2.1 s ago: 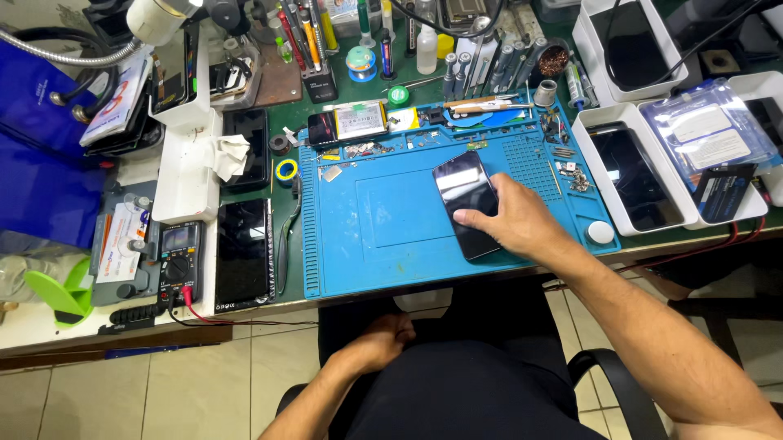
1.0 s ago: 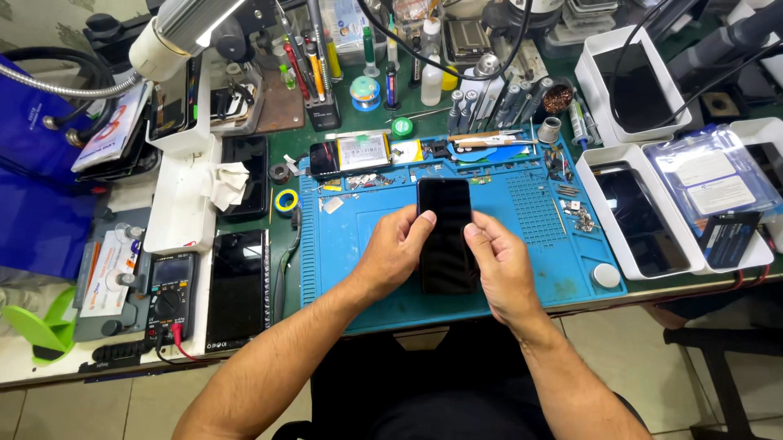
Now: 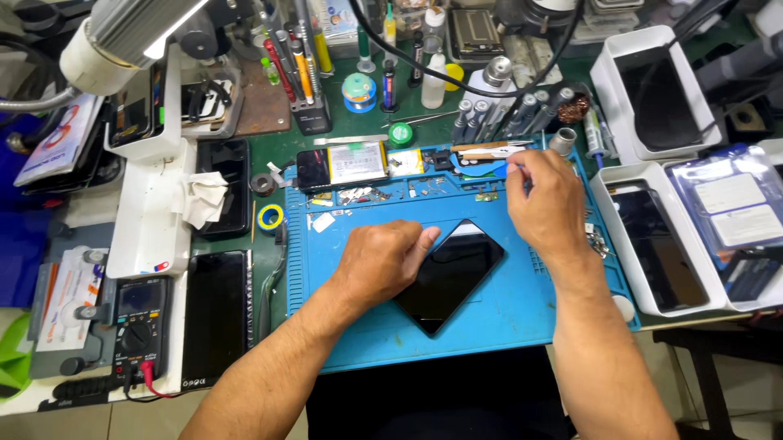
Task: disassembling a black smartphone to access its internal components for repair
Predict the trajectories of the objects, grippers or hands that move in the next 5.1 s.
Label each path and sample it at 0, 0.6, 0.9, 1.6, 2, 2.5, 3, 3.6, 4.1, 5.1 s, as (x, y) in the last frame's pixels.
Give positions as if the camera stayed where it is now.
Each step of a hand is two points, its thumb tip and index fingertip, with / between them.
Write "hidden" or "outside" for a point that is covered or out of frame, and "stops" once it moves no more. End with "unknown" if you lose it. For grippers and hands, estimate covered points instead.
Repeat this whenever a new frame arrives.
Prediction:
black smartphone with blue back: (449, 276) (449, 272) (449, 272) (449, 272) (449, 272) (449, 272) (449, 272) (449, 272) (455, 269) (487, 256)
small metal SIM ejector pin: hidden hidden hidden hidden hidden hidden hidden hidden (496, 183) (544, 246)
left hand: (436, 231)/(406, 253) (441, 240)/(413, 249) (427, 225)/(397, 243) (244, 287)/(251, 285) (346, 167)/(336, 166) (377, 167)/(375, 167) (393, 181)/(394, 186) (388, 176)/(385, 179) (465, 270)/(423, 255) (473, 271)/(471, 257)
right hand: (512, 164)/(509, 158) (478, 174)/(477, 179) (480, 173)/(477, 174) (483, 176)/(483, 176) (495, 170)/(498, 174) (511, 162)/(507, 167) (445, 180)/(445, 180) (429, 176)/(448, 181) (493, 191)/(498, 200) (552, 243)/(559, 232)

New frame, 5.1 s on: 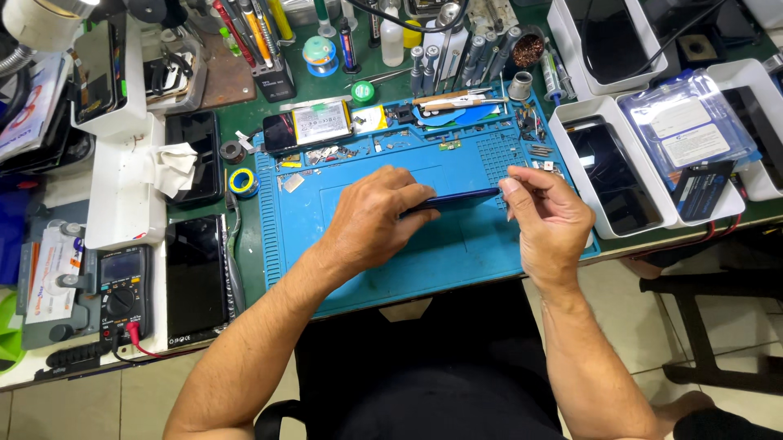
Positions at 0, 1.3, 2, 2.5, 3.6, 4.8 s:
black smartphone with blue back: (450, 202) (442, 202) (442, 202) (440, 203) (449, 220) (450, 227)
small metal SIM ejector pin: (500, 185) (475, 172) (484, 137) (397, 118) hidden hidden
left hand: (434, 212)/(430, 199) (425, 210)/(423, 197) (423, 209)/(422, 197) (421, 210)/(416, 203) (405, 187)/(410, 191) (408, 188)/(407, 181)
right hand: (507, 180)/(513, 169) (478, 173)/(477, 166) (486, 145)/(478, 137) (407, 116)/(401, 114) (445, 199)/(444, 162) (445, 204)/(457, 156)

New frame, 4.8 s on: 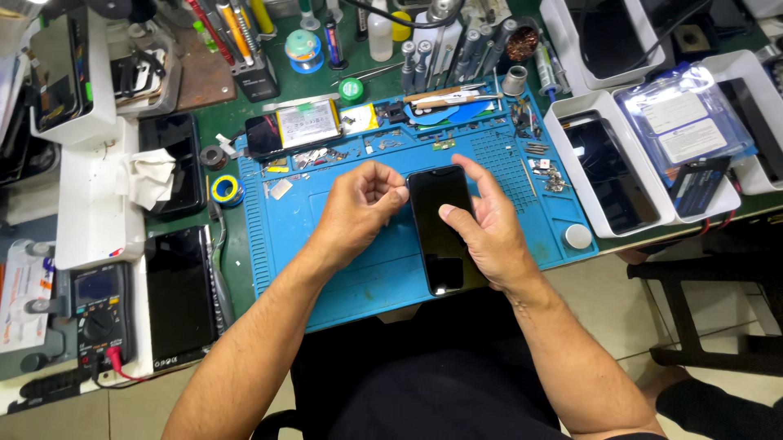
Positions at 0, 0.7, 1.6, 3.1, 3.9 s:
black smartphone with blue back: (447, 230) (453, 228) (487, 215) (448, 212) (449, 217)
SIM card tray: hidden (407, 186) (409, 157) hidden hidden
left hand: (403, 193)/(403, 185) (390, 191)/(401, 185) (394, 154)/(394, 155) (418, 174)/(422, 175) (422, 182)/(426, 184)
right hand: (443, 209)/(454, 158) (449, 208)/(462, 157) (501, 197)/(529, 158) (459, 196)/(476, 154) (459, 191)/(469, 151)

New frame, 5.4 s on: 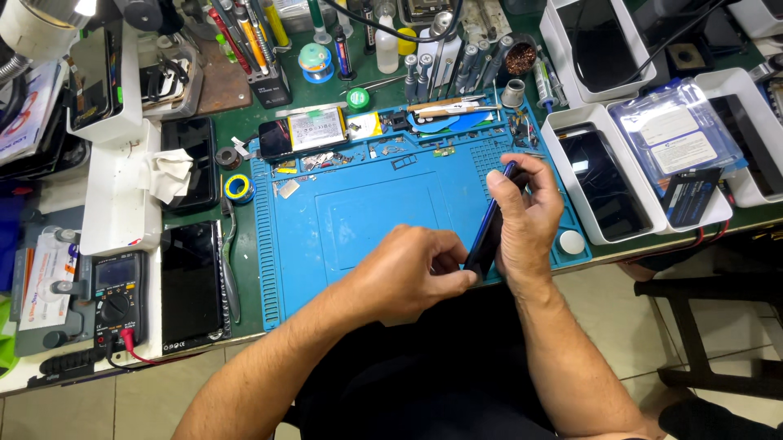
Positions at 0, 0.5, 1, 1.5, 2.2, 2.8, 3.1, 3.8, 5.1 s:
black smartphone with blue back: (491, 229) (501, 220) (497, 213) (497, 214) (489, 219) (469, 225) (474, 224) (478, 219) (467, 215)
blue plastic pry pick: (434, 125) hidden hidden hidden (397, 205) (413, 206) (441, 216) hidden (408, 224)
left hand: (463, 264)/(464, 258) (436, 118)/(440, 117) (433, 122)/(432, 128) (436, 125)/(428, 132) (376, 204)/(377, 200) (401, 219)/(411, 201) (431, 225)/(432, 222) (424, 228)/(435, 237) (414, 233)/(413, 242)
right hand: (495, 169)/(520, 154) (544, 168)/(540, 172) (549, 166)/(540, 172) (546, 168)/(541, 176) (528, 174)/(533, 186) (501, 174)/(504, 187) (499, 177)/(504, 189) (514, 174)/(519, 192) (530, 171)/(519, 191)

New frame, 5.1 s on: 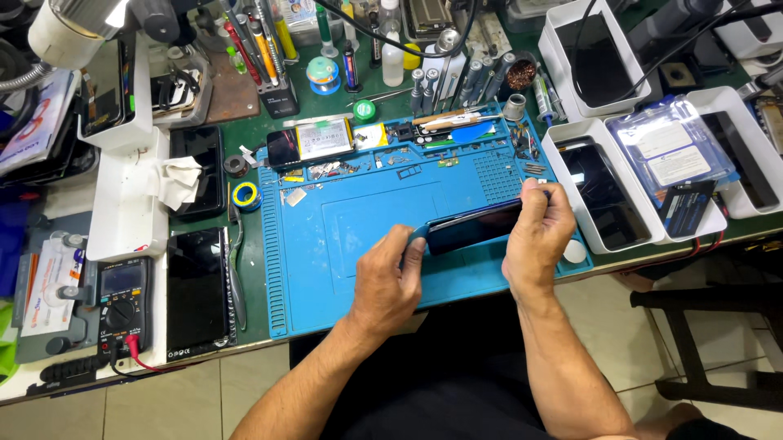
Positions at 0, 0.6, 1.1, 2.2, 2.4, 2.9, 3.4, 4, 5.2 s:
black smartphone with blue back: (475, 226) (442, 228) (461, 235) (469, 240) (468, 241) (477, 235) (494, 229) (521, 225) (557, 218)
blue plastic pry pick: (418, 233) (416, 227) hidden hidden hidden (435, 204) (451, 207) (457, 245) (457, 234)
left hand: (424, 242)/(423, 251) (395, 240)/(403, 250) (411, 234)/(432, 242) (406, 222)/(425, 239) (399, 221)/(421, 236) (433, 209)/(439, 228) (459, 212)/(465, 224) (459, 248)/(457, 255) (467, 236)/(461, 244)
right hand: (536, 184)/(525, 203) (472, 209)/(453, 217) (458, 204)/(418, 240) (463, 198)/(445, 244) (461, 200)/(441, 243) (490, 192)/(446, 210) (523, 187)/(465, 190) (583, 185)/(506, 180) (649, 205)/(595, 171)

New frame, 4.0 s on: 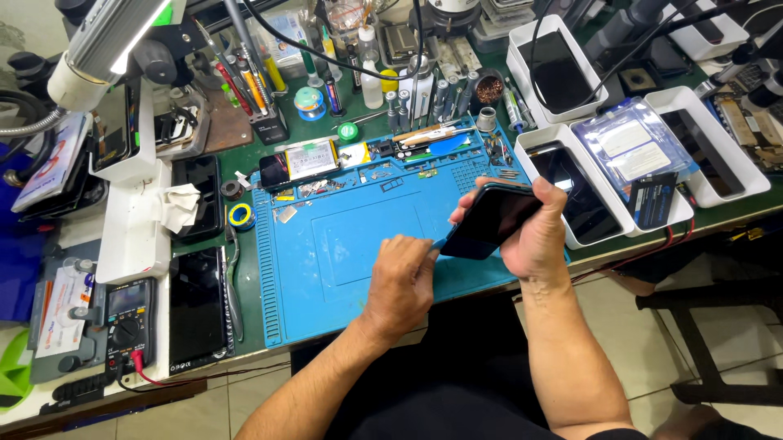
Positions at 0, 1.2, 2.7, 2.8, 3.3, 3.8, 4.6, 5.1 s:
black smartphone with blue back: (489, 220) (526, 213) (420, 240) (420, 244) (419, 252) (429, 266) (428, 227) (417, 224)
blue plastic pry pick: (437, 246) (439, 236) (416, 143) stops
left hand: (436, 247)/(435, 254) (446, 237)/(441, 245) (425, 291)/(409, 200) (429, 291)/(414, 202) (427, 283)/(410, 211) (432, 295)/(421, 225) (427, 296)/(447, 284) (407, 273)/(394, 217)
right hand: (541, 178)/(473, 180) (605, 193)/(557, 166) (464, 182)/(400, 212) (463, 188)/(400, 208) (430, 280)/(420, 210) (433, 300)/(432, 230) (447, 241)/(415, 247) (406, 241)/(405, 231)

